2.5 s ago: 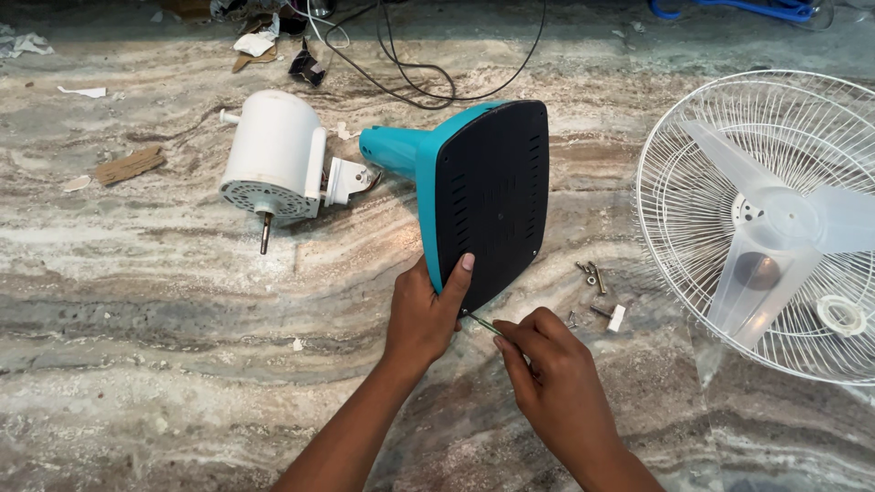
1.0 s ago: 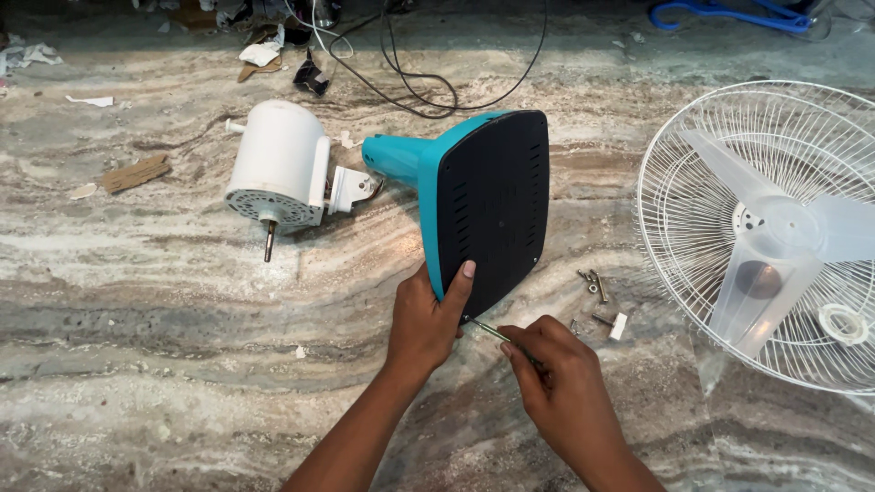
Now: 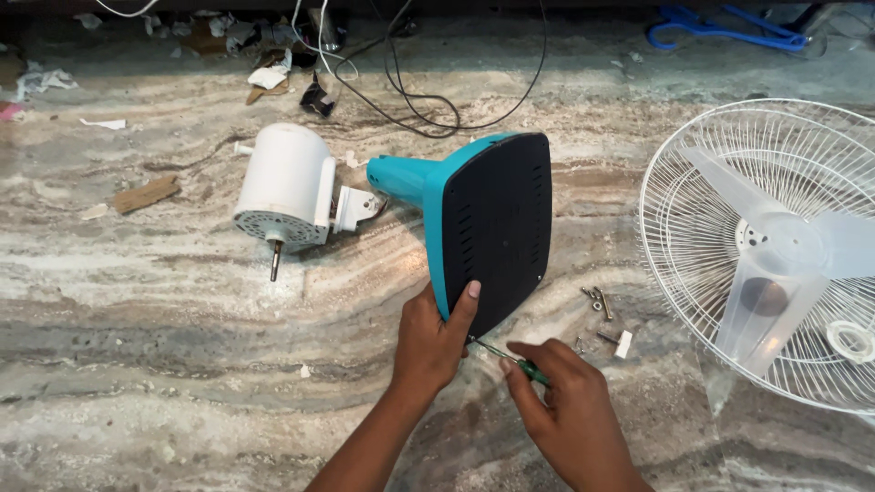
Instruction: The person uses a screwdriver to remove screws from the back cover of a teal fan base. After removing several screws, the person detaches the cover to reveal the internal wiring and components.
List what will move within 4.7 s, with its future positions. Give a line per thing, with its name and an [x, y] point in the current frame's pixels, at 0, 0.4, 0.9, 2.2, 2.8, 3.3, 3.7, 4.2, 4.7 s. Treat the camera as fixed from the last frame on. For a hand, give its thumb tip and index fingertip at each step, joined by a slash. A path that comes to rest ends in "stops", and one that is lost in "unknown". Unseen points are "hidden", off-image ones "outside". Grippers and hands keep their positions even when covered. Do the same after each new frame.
teal fan base with black cover: [488, 231] [489, 230] [489, 230] [489, 231] [490, 232] [489, 230] [490, 230] [491, 234] [508, 241]
green-handled screwdriver: [515, 362] [517, 361] [515, 363] [514, 363] [516, 361] [517, 360] [517, 359] [523, 354] [538, 356]
small silver screw: [472, 338] [472, 338] [472, 338] [472, 338] [472, 338] [472, 338] [472, 338] [472, 338] [498, 353]
left hand: [477, 282]/[471, 304] [478, 281]/[472, 302] [479, 281]/[471, 304] [479, 283]/[471, 303] [480, 281]/[472, 300] [479, 282]/[473, 301] [480, 282]/[474, 302] [484, 285]/[477, 303] [505, 301]/[494, 307]

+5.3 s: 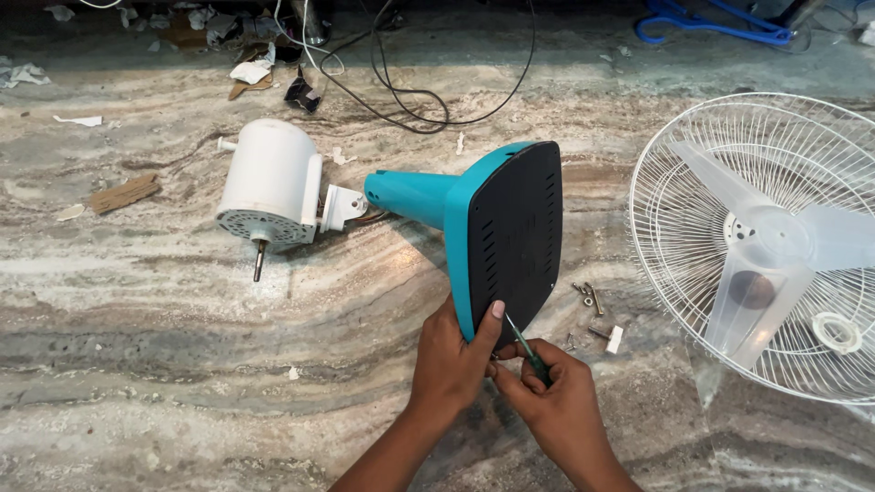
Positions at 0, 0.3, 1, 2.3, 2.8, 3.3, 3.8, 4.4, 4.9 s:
teal fan base with black cover: [502, 242] [500, 242] [434, 218] [421, 211] [434, 219] [439, 222] [456, 232] stops
green-handled screwdriver: [530, 353] [537, 347] [592, 332] [553, 333] [553, 329] [549, 328] [552, 337] [545, 332] [545, 333]
small silver screw: [494, 358] [502, 353] [574, 342] hidden hidden hidden hidden hidden hidden
left hand: [502, 299]/[489, 313] [500, 298]/[488, 312] [404, 262]/[407, 280] [441, 275]/[418, 263] [454, 282]/[431, 271] [458, 287]/[438, 275] [472, 298]/[450, 286] stops
right hand: [496, 372]/[496, 362] [508, 363]/[505, 351] [584, 348]/[586, 340] [536, 332]/[534, 311] [547, 325]/[541, 315] [550, 323]/[532, 325] [547, 331]/[539, 328] [562, 353]/[535, 309] [551, 350]/[546, 328]

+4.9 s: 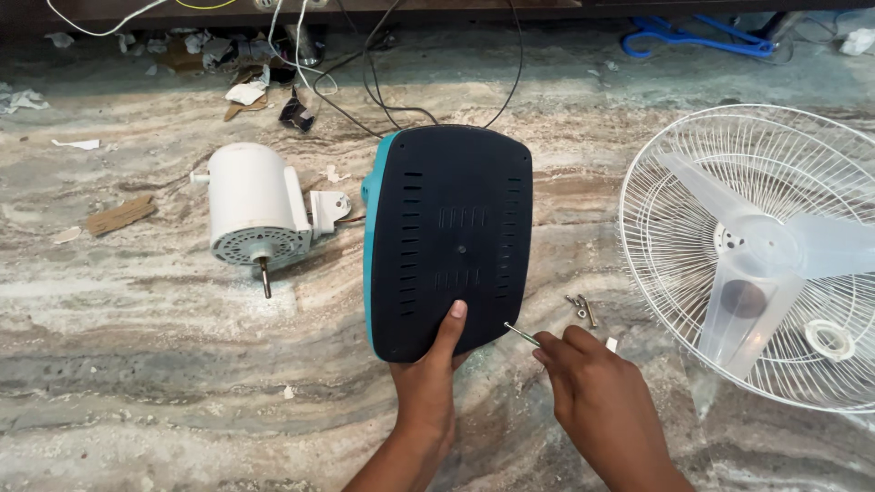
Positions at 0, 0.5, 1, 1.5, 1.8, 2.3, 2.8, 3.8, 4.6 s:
teal fan base with black cover: [448, 242] [453, 240] [455, 233] [455, 228] [449, 226] [441, 223] [442, 222] [445, 223] [454, 225]
left hand: [462, 308]/[439, 295] [462, 306]/[444, 291] [466, 302]/[437, 292] [464, 299]/[436, 286] [459, 297]/[421, 288] [453, 293]/[429, 279] [452, 292]/[427, 282] [453, 298]/[416, 280] [459, 296]/[436, 280]

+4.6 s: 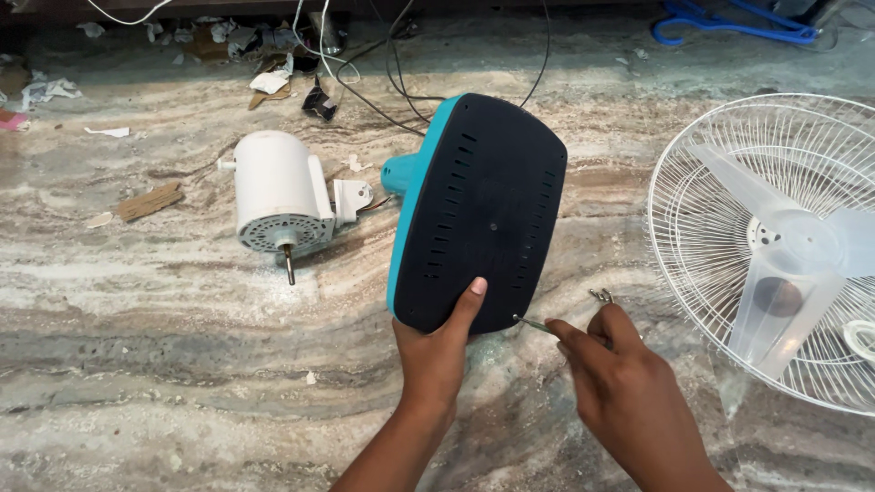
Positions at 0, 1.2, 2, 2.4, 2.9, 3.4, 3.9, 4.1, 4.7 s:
green-handled screwdriver: [550, 329] [552, 338] [548, 332] [547, 351] [578, 344] [577, 343] [559, 335] [555, 339] [573, 337]
right hand: [563, 356]/[551, 322] [556, 359]/[550, 329] [556, 355]/[549, 326] [548, 368]/[531, 335] [559, 344]/[559, 332] [555, 337]/[555, 328] [561, 355]/[548, 318] [562, 356]/[541, 328] [560, 343]/[560, 327]

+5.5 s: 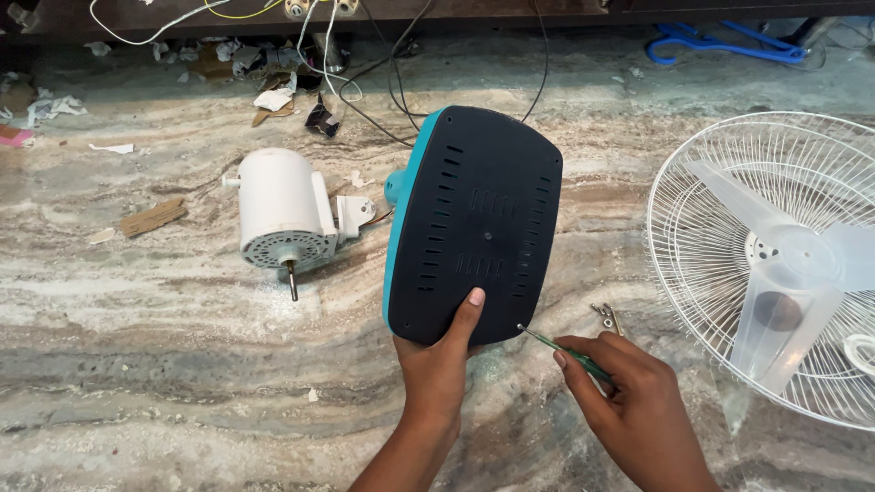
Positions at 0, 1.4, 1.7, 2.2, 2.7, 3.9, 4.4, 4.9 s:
left hand: [478, 296]/[438, 282] [484, 299]/[457, 283] [484, 300]/[459, 284] [484, 298]/[461, 284] [481, 298]/[459, 283] [484, 299]/[458, 286] [482, 300]/[453, 284] [485, 300]/[450, 290]

